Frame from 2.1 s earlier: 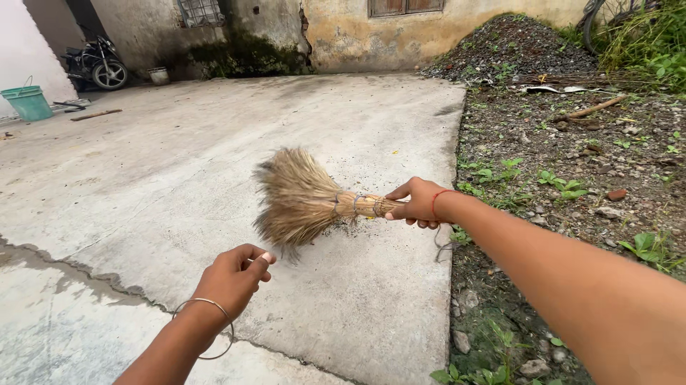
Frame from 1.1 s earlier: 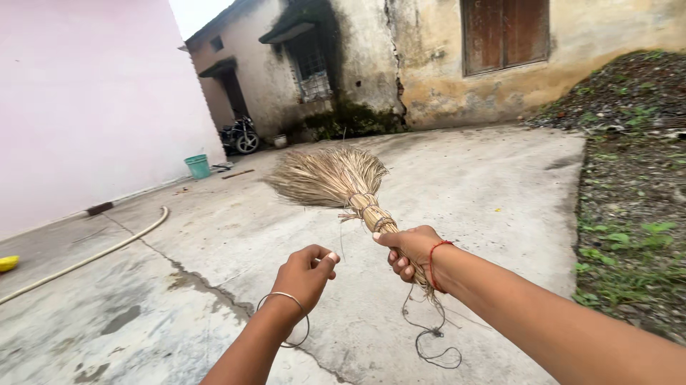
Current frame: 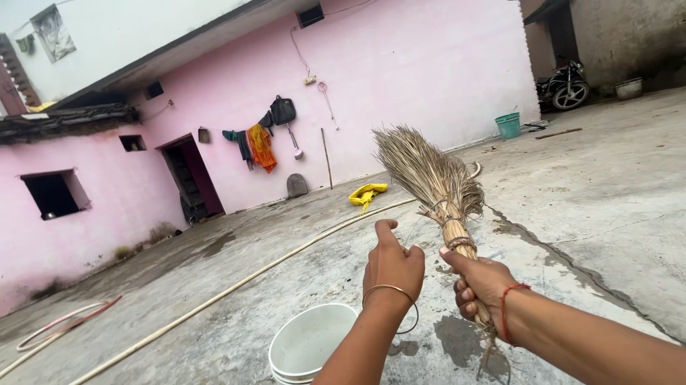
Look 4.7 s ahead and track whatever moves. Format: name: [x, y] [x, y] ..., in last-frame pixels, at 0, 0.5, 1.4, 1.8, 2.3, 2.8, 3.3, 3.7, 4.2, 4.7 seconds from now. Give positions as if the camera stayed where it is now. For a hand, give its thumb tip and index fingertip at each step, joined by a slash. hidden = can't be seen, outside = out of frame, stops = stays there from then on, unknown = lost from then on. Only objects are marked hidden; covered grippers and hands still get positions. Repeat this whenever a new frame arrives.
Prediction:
straw hand broom: [447, 211] [350, 196] [211, 286] outside [240, 369] outside outside [200, 372] outside outside
left hand: [407, 247]/[385, 229] [384, 216]/[394, 237] [248, 290]/[268, 297] [221, 371]/[232, 374] outside outside outside outside outside outside
right hand: [445, 252]/[458, 271] [396, 229]/[401, 254] [261, 293]/[274, 293] outside [267, 362]/[283, 344] [251, 384]/[267, 365] outside/[256, 376] [235, 369]/[252, 354] outside outside

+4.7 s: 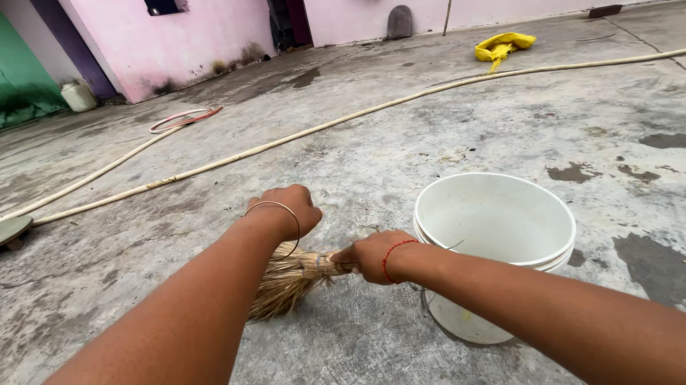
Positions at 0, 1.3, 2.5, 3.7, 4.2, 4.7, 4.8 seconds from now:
straw hand broom: [300, 268] [257, 188] [251, 192] [215, 249] [318, 155] [288, 215] [314, 200]
left hand: [312, 215]/[304, 213] [242, 199]/[242, 198] [220, 227]/[220, 220] [202, 239]/[202, 230] [249, 219]/[247, 211] [275, 212]/[275, 205] [272, 212]/[273, 205]
right hand: [370, 262]/[333, 258] [300, 203]/[298, 189] [284, 222]/[280, 208] [264, 256]/[256, 255] [329, 204]/[330, 190] [337, 233]/[327, 228] [354, 222]/[346, 214]

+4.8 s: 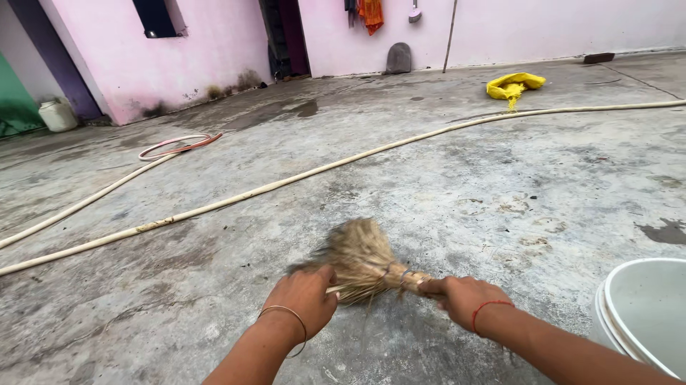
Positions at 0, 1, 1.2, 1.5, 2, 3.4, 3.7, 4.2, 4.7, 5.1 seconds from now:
straw hand broom: [377, 272] outside [281, 297] [315, 234] outside [315, 241] [249, 237] [49, 328] [338, 217] [180, 255]
left hand: [335, 297]/[330, 283] outside outside [68, 384]/outside [172, 316]/[128, 318] [221, 301]/[196, 291] [186, 277]/[186, 280] [88, 284]/[99, 290] [119, 266]/[127, 274] [163, 273]/[151, 274]
right hand: [441, 308]/[423, 293] outside [325, 341]/[317, 326] [319, 300]/[314, 289] outside [326, 277]/[323, 277] [256, 307]/[260, 312] [108, 353]/[122, 348] [320, 240]/[322, 241] [212, 304]/[213, 303]

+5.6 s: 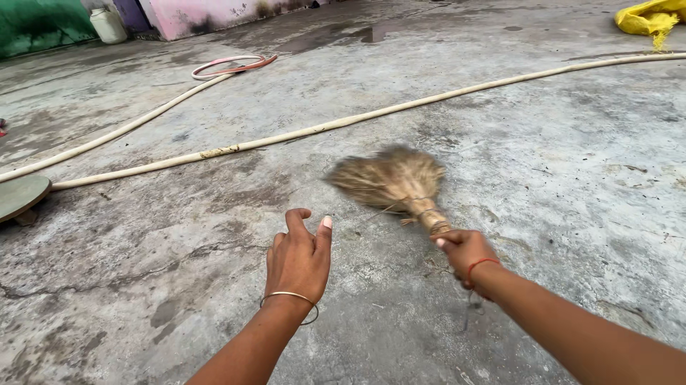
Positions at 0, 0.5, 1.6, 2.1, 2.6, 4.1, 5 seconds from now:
straw hand broom: [411, 197] [314, 211] [467, 147] [575, 263] outside outside outside
left hand: [328, 221]/[307, 217] [327, 219]/[306, 215] [491, 171]/[501, 142] [611, 265]/[583, 233] [575, 224]/[555, 219] [529, 181]/[526, 157] [583, 165]/[578, 119]
right hand: [438, 243]/[431, 240] [359, 282]/[354, 279] [616, 190]/[573, 181] [639, 275]/[677, 269] outside outside outside

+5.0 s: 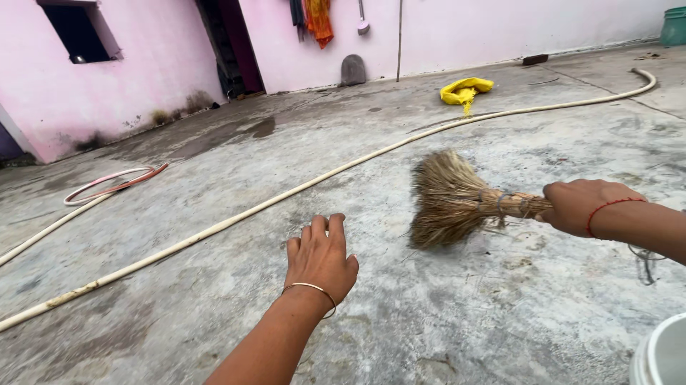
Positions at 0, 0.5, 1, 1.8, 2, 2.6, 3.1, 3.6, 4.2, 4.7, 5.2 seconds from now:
straw hand broom: [479, 203] [522, 252] [373, 240] [294, 230] [218, 296] [348, 197] [14, 346] [309, 228] [272, 204] [312, 231] [422, 191]
left hand: [351, 258]/[339, 219] [412, 232]/[404, 202] [391, 223]/[401, 202] [347, 200]/[343, 201] [323, 214]/[323, 221] [253, 219]/[251, 222] [210, 249]/[189, 239] [216, 253]/[195, 241] [230, 245]/[214, 226] [259, 237]/[246, 216] [342, 217]/[337, 199]
right hand: [540, 218]/[559, 211] [582, 241]/[595, 227] [452, 250]/[473, 242] [358, 250]/[370, 256] [291, 308]/[300, 295] [363, 233]/[374, 234] [216, 305]/[199, 288] [327, 253]/[331, 237] [284, 246]/[282, 249] [341, 255]/[337, 256] [414, 232]/[421, 233]

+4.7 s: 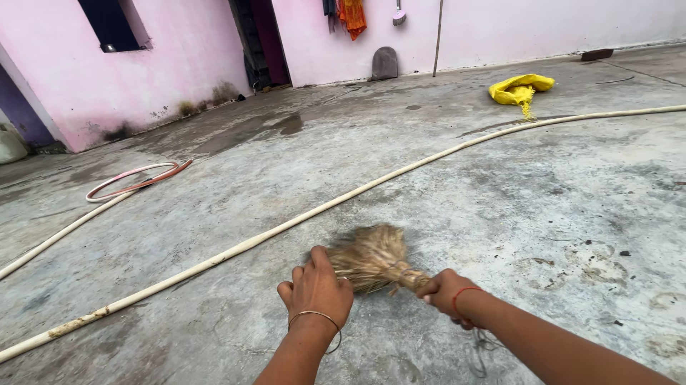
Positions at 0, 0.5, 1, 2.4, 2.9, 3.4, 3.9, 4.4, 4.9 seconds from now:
straw hand broom: [388, 267] [534, 226] [565, 281] [522, 251] [598, 196] [499, 275] [549, 158] [504, 73] [470, 104]
left hand: [343, 285]/[324, 256] [451, 265]/[437, 238] [482, 265]/[475, 229] [491, 251]/[483, 212] [450, 252]/[443, 217] [434, 247]/[430, 212] [409, 216]/[403, 193] [428, 120]/[430, 124] [386, 112]/[389, 115]
right hand: [429, 301]/[420, 299] [528, 278]/[533, 279] outside [661, 277]/[628, 270] [676, 236]/[654, 230] [597, 286]/[574, 283] [583, 172]/[569, 170] [484, 88]/[503, 99] [442, 32]/[453, 31]

